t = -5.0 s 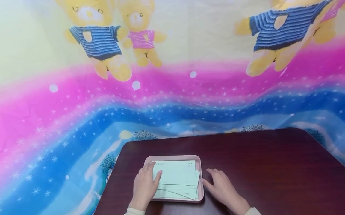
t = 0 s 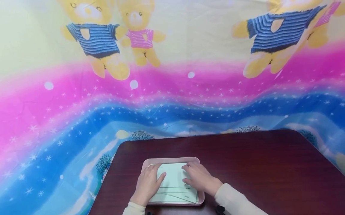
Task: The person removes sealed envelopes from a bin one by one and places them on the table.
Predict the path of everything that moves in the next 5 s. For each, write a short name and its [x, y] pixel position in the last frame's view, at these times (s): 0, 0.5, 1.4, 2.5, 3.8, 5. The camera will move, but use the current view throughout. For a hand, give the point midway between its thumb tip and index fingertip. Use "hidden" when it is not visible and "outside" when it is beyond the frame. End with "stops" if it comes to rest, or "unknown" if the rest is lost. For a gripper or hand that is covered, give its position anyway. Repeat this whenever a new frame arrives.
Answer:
pale green envelope: [171, 176] [171, 176] [171, 176] [173, 176] [177, 174] [190, 166]
right hand: [185, 175] [186, 176] [186, 177] [186, 171] [190, 166] [206, 161]

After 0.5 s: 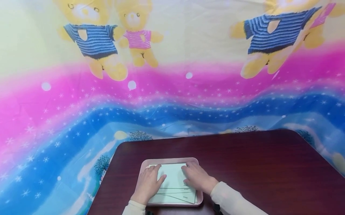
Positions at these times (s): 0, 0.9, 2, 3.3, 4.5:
pale green envelope: [170, 176] [170, 176] [171, 177] [176, 175] [188, 166]
right hand: [185, 176] [184, 178] [185, 172] [188, 167] [204, 161]

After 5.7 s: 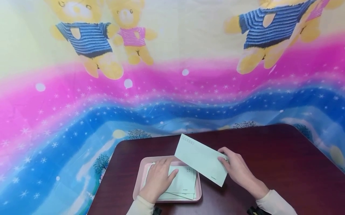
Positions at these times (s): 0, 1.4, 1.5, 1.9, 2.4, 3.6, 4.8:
pale green envelope: [202, 159] [223, 160] [224, 160] [230, 159] [239, 160] [255, 159] [265, 163]
left hand: [177, 164] [187, 164] [187, 164] [189, 164] [192, 162] [200, 163] [206, 168]
right hand: [220, 156] [242, 157] [243, 157] [249, 158] [258, 158] [278, 158] [286, 160]

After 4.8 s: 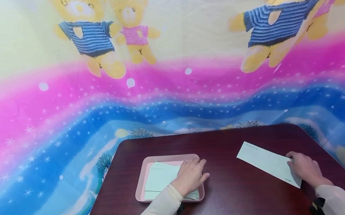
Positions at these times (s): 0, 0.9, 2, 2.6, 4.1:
pale green envelope: [269, 164] [269, 162] [271, 157] [273, 154] [275, 146]
left hand: [209, 168] [211, 170] [217, 170] [218, 171] [224, 171]
right hand: [290, 160] [272, 161] [268, 162] [270, 156] [274, 150]

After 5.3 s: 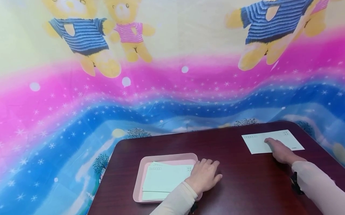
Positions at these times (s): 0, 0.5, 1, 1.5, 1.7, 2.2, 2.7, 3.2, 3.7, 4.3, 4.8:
left hand: [222, 170] [221, 169] [220, 165] [216, 163] [215, 163] [208, 163] [202, 164] [198, 165] [192, 167] [185, 169] [180, 170]
right hand: [273, 147] [270, 144] [261, 144] [255, 148] [251, 149] [243, 154] [238, 160] [234, 165] [229, 169] [222, 172] [217, 173]

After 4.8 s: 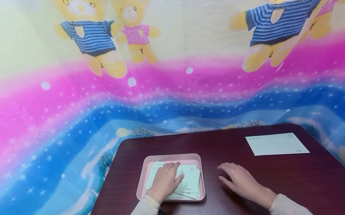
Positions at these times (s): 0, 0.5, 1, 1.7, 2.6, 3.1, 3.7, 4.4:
left hand: [183, 169] [180, 171] [174, 174] [170, 176] [167, 175] stops
right hand: [220, 174] [215, 173] [208, 176] [198, 182] [187, 183] [186, 183] [185, 182] [187, 169]

